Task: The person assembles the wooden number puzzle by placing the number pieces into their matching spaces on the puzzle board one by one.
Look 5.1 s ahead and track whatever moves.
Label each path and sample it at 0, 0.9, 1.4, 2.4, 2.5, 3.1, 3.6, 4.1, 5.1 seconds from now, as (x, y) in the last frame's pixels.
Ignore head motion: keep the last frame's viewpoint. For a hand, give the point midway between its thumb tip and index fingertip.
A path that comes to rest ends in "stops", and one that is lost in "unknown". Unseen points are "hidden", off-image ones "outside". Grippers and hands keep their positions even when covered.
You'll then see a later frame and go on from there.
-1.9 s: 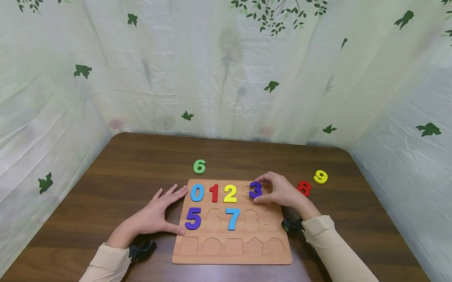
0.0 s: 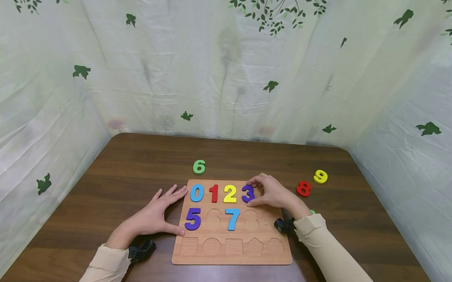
right hand: (240, 194) (248, 191) (269, 189) (299, 213) (300, 214) (298, 214) (293, 211) (297, 212) (298, 213)

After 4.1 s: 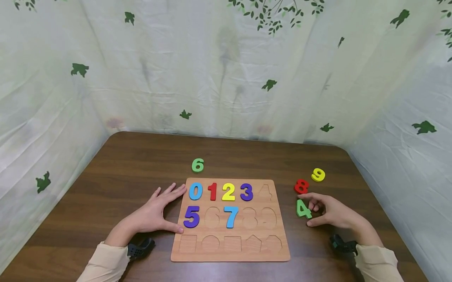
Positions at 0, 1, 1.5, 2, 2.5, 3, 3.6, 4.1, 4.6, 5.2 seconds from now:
green number 4 piece: (303, 209) (303, 211) (300, 205) (290, 198) (278, 193) (270, 191) (266, 191) stops
right hand: (295, 210) (296, 211) (294, 206) (285, 199) (273, 195) (264, 191) (260, 192) (260, 193) (260, 193) (260, 189)

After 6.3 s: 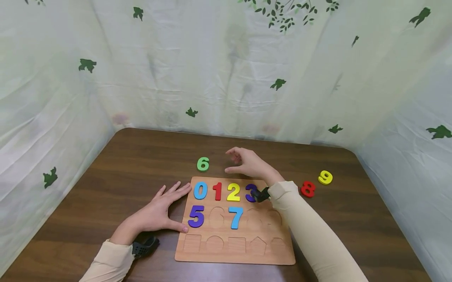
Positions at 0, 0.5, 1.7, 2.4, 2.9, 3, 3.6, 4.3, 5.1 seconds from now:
green number 6 piece: (203, 164) (203, 164) (203, 163) (203, 164) (206, 166) (207, 166) (209, 169) (213, 178) (218, 195)
right hand: (220, 163) (201, 163) (196, 164) (196, 165) (200, 167) (201, 167) (203, 170) (207, 179) (211, 197)

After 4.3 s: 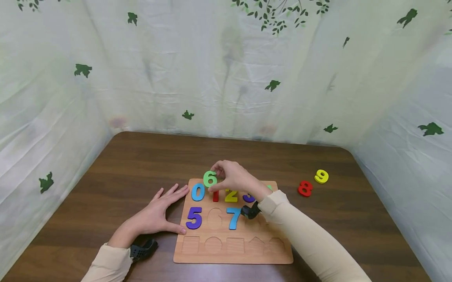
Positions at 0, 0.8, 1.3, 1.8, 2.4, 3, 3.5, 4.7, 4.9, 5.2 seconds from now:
green number 6 piece: (210, 179) (215, 196) (215, 209) (215, 216) stops
right hand: (204, 180) (208, 198) (209, 213) (209, 220) (208, 221) (208, 220) (208, 220) (276, 177) (284, 176) (292, 179)

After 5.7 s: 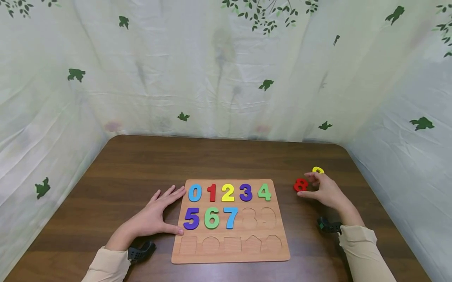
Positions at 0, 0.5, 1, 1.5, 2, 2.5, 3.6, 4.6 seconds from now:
red number 8 piece: (301, 186) (301, 186) (301, 185) (300, 186) (293, 186) (281, 194) (252, 215) (249, 217)
right hand: (293, 185) (293, 186) (293, 186) (292, 187) (285, 188) (273, 196) (244, 217) (241, 219)

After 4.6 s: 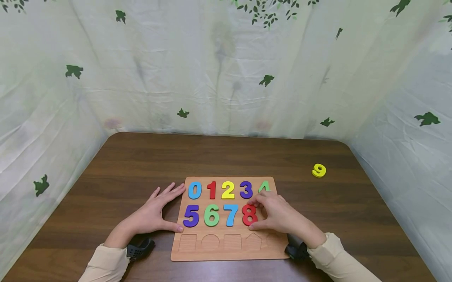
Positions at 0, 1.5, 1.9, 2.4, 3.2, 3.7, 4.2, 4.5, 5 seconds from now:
right hand: (241, 217) (304, 165) (312, 164) (312, 167) (311, 169) stops

